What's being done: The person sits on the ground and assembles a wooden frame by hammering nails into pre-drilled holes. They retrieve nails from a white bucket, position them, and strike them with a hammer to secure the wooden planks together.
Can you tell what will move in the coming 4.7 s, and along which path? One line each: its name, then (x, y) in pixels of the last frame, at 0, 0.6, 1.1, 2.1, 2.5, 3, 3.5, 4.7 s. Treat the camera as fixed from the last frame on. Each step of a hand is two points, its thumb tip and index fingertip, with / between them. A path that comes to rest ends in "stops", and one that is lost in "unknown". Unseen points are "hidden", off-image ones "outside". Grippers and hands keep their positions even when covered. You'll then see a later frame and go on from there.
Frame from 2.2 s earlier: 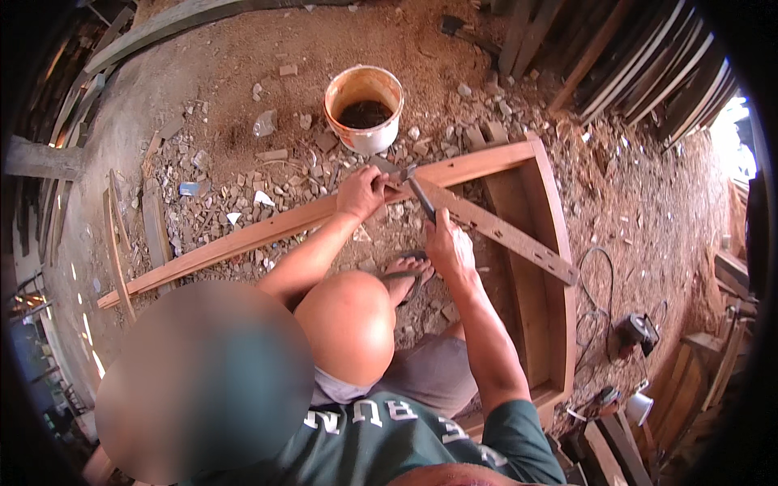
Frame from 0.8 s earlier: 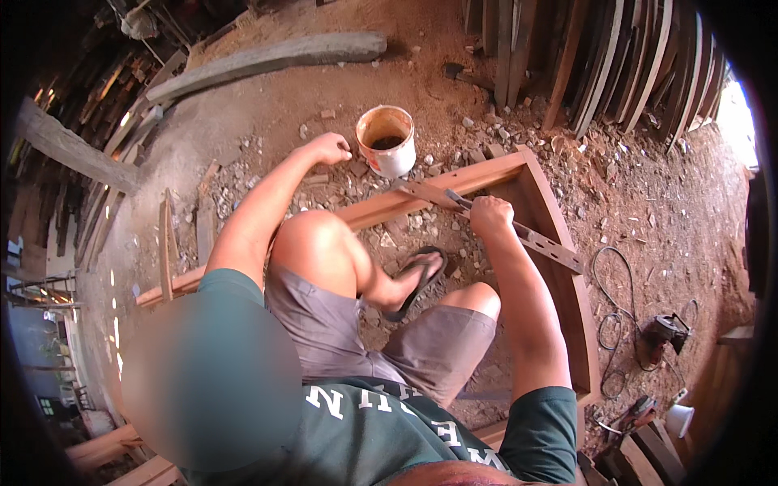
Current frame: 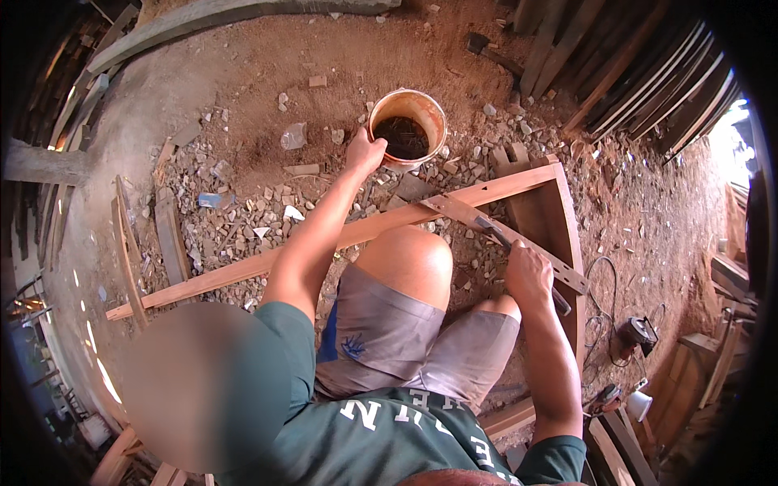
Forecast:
white plastic bucket: (407, 129) (376, 150) (379, 146) stops
left hand: (380, 141)/(370, 129) (349, 167)/(343, 157) (383, 162)/(374, 142) (382, 185)/(383, 172) (382, 167)/(386, 161) (381, 176)/(388, 169) (374, 182)/(381, 172) (392, 145)/(392, 134)

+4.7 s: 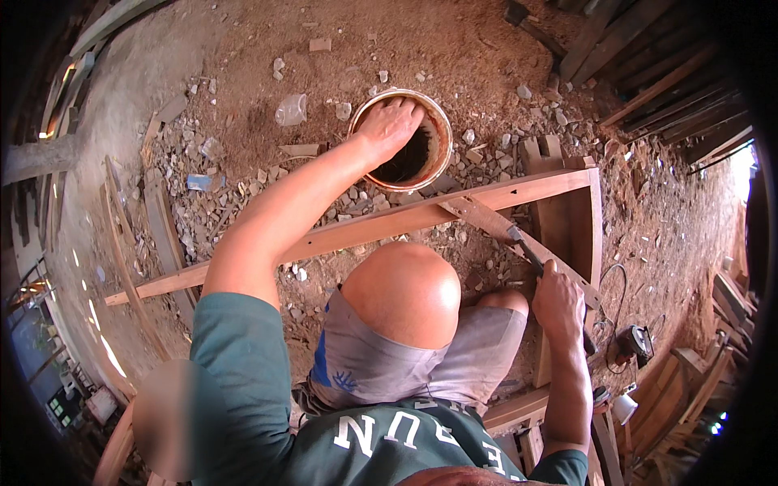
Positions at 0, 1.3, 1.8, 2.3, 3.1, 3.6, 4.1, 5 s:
white plastic bucket: (401, 142) (397, 146) (397, 146) (397, 146) (398, 142) (412, 106) (474, 127) (459, 173)
hammer with dark handle: (550, 282) (549, 282) (550, 282) (551, 281) (551, 280) (534, 253) (567, 307) (567, 307)
left hand: (409, 128)/(411, 115) (390, 163)/(396, 159) (389, 143)/(391, 135) (401, 147)/(417, 127) (370, 169)/(354, 147) (373, 145)/(374, 136) (427, 177)/(424, 142) (420, 201)/(425, 178)
right hand: (544, 281)/(550, 276) (546, 280)/(552, 277) (549, 280)/(551, 276) (546, 280)/(551, 276) (543, 279)/(550, 275) (528, 258)/(537, 241) (517, 234)/(531, 205) (454, 186)/(446, 156)

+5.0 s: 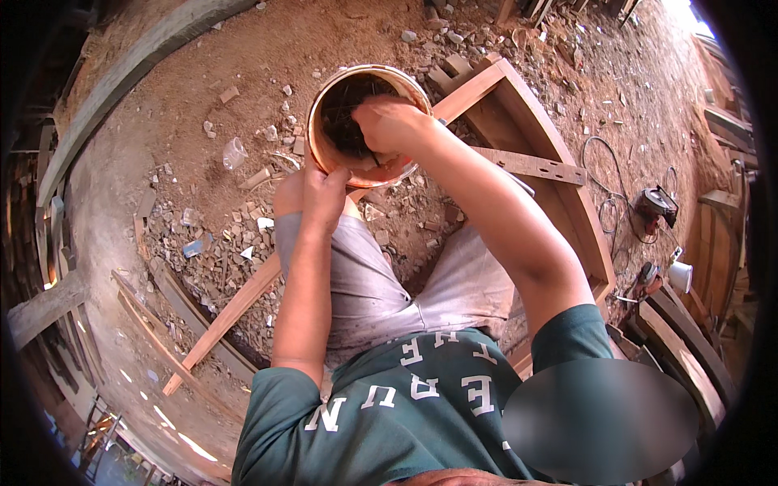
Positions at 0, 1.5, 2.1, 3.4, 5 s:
left hand: (344, 163)/(343, 144) (350, 166)/(331, 126) (353, 168)/(330, 125) (356, 168)/(326, 124) (355, 167)/(337, 128)
right hand: (374, 139)/(360, 120) (374, 110)/(370, 99) (367, 112)/(364, 91) (380, 116)/(372, 96) (353, 104)/(355, 102)

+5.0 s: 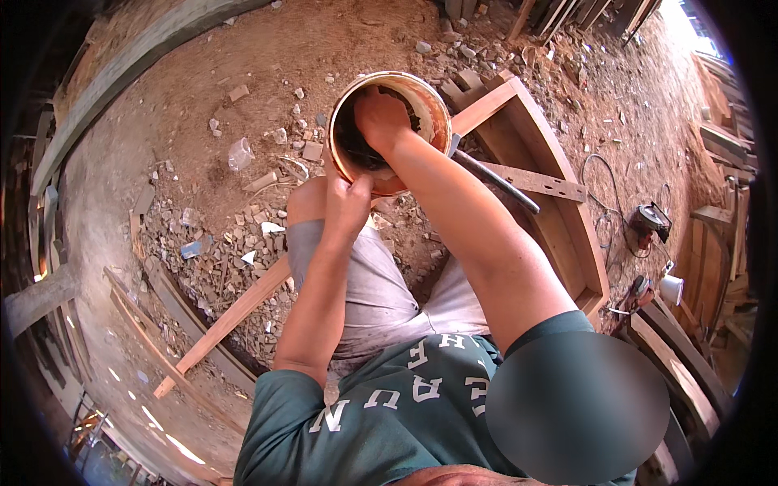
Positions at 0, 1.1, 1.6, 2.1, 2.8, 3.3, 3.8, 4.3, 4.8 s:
white plastic bucket: (389, 132) (360, 115) (338, 120) (345, 118) (345, 118) (345, 118) (345, 118) (343, 116) (331, 108)
handful of rusty nails: hidden (356, 103) (348, 109) (331, 101) (333, 102) (336, 104) hidden hidden hidden
a few sorted nails: hidden hidden hidden hidden hidden hidden (328, 100) (309, 102) (288, 111)
left hand: (370, 178)/(352, 138) (352, 144)/(339, 124) (324, 139)/(308, 132) (309, 93)/(327, 86) (308, 90)/(328, 82) (320, 99)/(326, 87) (327, 99)/(328, 96) (306, 100)/(308, 98) (263, 116)/(269, 121)
right hand: (365, 113)/(366, 111) (349, 100)/(346, 102) (351, 96)/(348, 97) (347, 97)/(337, 95) (351, 98)/(344, 97) (351, 102)/(345, 95) (352, 108)/(343, 101) (376, 114)/(392, 105) (365, 91)/(363, 73)

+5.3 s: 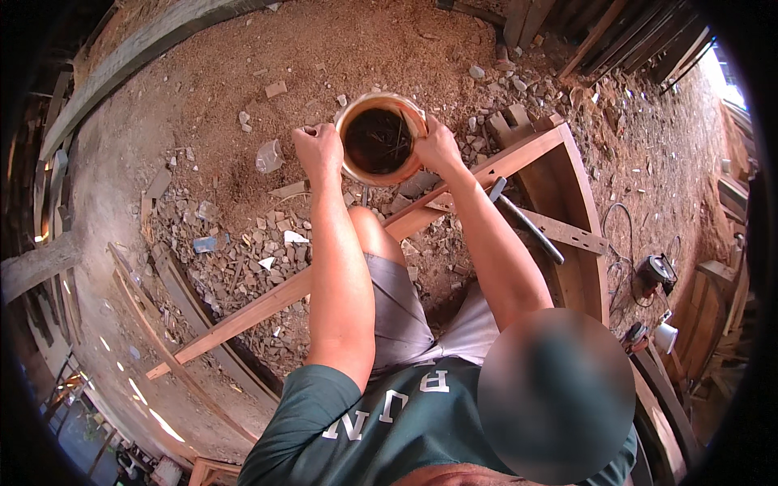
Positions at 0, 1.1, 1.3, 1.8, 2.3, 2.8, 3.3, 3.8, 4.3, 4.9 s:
left hand: (328, 124)/(318, 132) (335, 146)/(320, 145) (332, 148)/(320, 145) (324, 148)/(315, 147) (323, 150)/(316, 148) (326, 149)/(318, 147) (325, 151)/(319, 149) (327, 151)/(317, 151) (336, 143)/(330, 136) (344, 135)/(335, 128)
right hand: (421, 134)/(424, 124) (374, 154)/(367, 128) (370, 170)/(366, 147) (375, 182)/(375, 180) (375, 154)/(365, 138) (374, 145)/(373, 132) (380, 173)/(369, 161) (371, 137)/(373, 132) (383, 132)/(390, 125) (381, 134)/(387, 125)

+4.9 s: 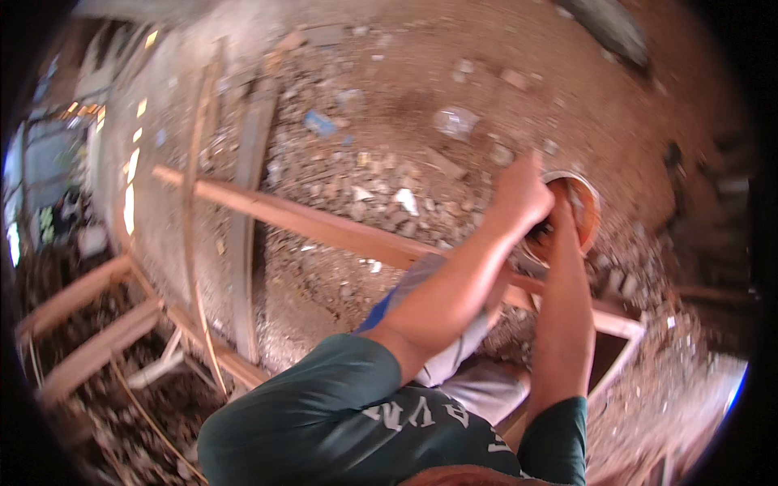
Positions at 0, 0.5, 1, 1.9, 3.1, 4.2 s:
a few sorted nails: hidden (539, 172) (557, 189) (549, 184) (555, 186) (558, 192)
handful of rusty nails: hidden (566, 203) (573, 200) (570, 209) (583, 207) (593, 201)
left hand: (542, 187)/(540, 173) (537, 145)/(542, 160) (570, 175)/(572, 182) (563, 163)/(568, 171) (565, 162)/(578, 176) (563, 169)/(580, 180)
right hand: (543, 195)/(551, 192) (569, 204)/(566, 205) (574, 204)/(564, 198) (592, 203)/(578, 187) (582, 225)/(589, 186) (602, 209)/(601, 187)

